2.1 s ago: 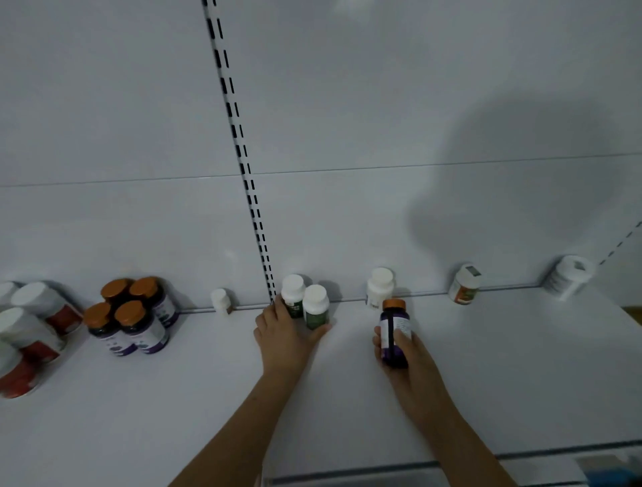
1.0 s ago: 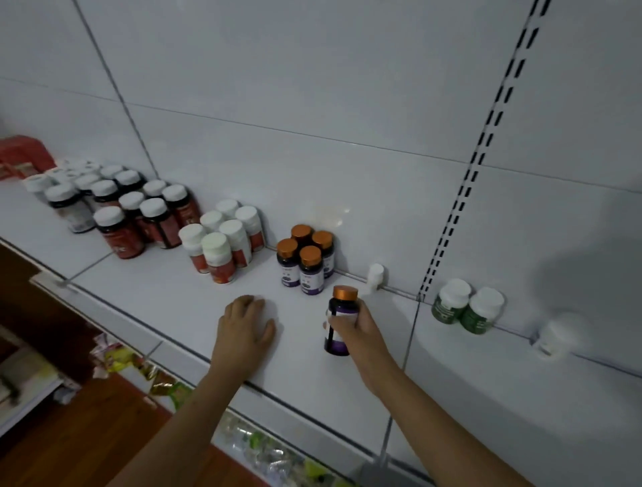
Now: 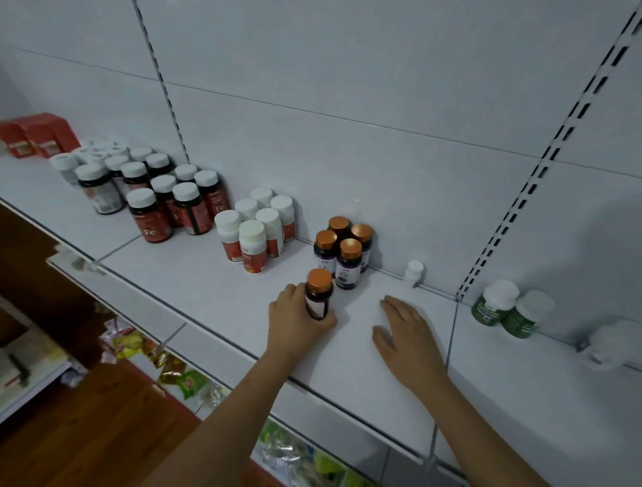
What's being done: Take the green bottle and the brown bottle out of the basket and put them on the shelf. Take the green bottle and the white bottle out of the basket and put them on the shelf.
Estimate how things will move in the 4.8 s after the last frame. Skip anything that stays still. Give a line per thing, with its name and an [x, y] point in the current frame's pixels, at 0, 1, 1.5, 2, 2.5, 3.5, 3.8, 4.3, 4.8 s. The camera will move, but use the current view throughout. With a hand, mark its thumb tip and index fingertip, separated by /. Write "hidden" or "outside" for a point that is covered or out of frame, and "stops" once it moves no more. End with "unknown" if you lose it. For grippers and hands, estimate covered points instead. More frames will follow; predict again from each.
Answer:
brown bottle with orange cap: [318, 294] [310, 270] stops
left hand: [334, 310]/[314, 301] [326, 297]/[299, 275] [550, 486]/[543, 446] unknown
right hand: [376, 325]/[384, 299] [377, 328]/[383, 302] outside unknown

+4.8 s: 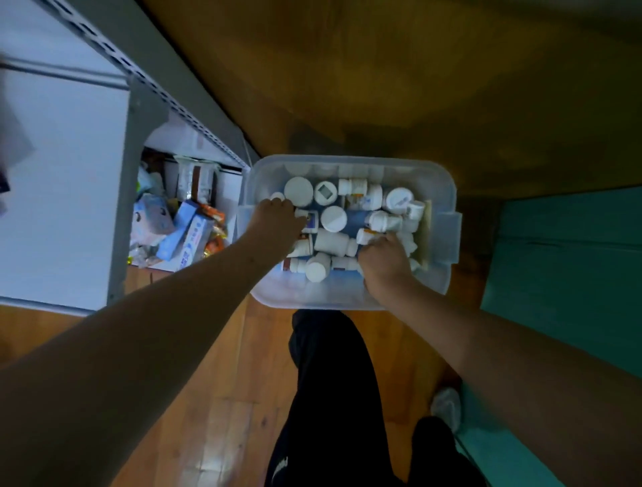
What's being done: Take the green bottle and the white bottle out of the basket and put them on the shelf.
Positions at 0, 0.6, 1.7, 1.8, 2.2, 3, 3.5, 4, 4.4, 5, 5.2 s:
left hand: [288, 235]/[297, 216] [288, 256]/[268, 198] unknown
right hand: [374, 265]/[373, 263] [462, 261]/[473, 208] unknown

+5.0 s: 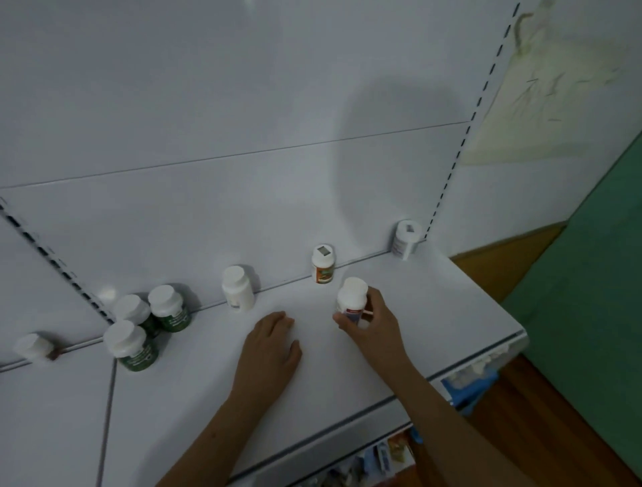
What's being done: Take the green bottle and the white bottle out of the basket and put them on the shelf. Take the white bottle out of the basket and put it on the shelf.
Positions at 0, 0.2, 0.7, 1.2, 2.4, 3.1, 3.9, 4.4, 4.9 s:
white bottle with blue label: [352, 300] [305, 291] [268, 279] [267, 278] hidden hidden hidden hidden hidden
left hand: [297, 342]/[292, 323] [267, 349]/[265, 332] [258, 341]/[239, 307] [257, 343]/[245, 313] outside [582, 349]/[560, 334] [502, 350]/[488, 350] [483, 359]/[470, 362] [475, 361]/[464, 371]
right hand: [335, 317]/[354, 289] [289, 309]/[305, 280] [270, 308]/[280, 293] [267, 306]/[282, 289] outside outside [510, 305]/[495, 295] [469, 347]/[455, 334] [463, 350]/[453, 336]

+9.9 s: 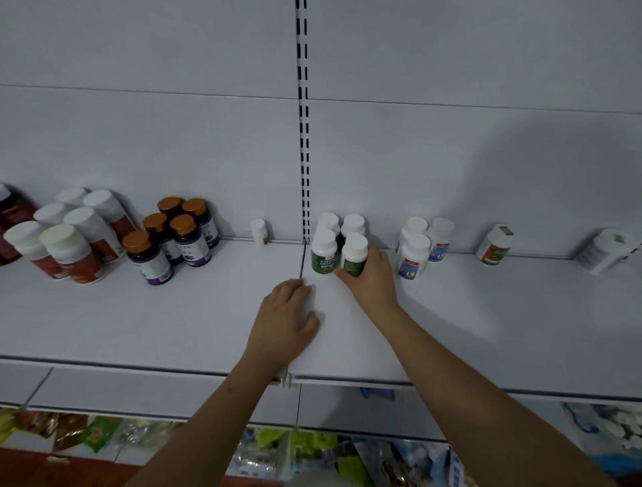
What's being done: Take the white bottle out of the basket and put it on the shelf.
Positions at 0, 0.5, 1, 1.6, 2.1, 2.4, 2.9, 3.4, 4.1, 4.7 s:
white bottle with blue label: hidden hidden hidden hidden hidden hidden [615, 422] [615, 422] [593, 429] [615, 408]
small white bottle with orange label: hidden hidden hidden hidden hidden hidden [587, 429] [587, 429] [587, 431] [602, 423]
left hand: [313, 313]/[308, 289] [313, 312]/[309, 288] [397, 348]/[388, 319] outside outside outside outside outside/[634, 412] [590, 441]/[574, 421] [616, 429]/[587, 418]
right hand: [335, 272]/[358, 256] [336, 271]/[354, 264] [461, 287]/[474, 272] outside outside outside outside outside [608, 435]/[594, 422] [621, 409]/[623, 414]

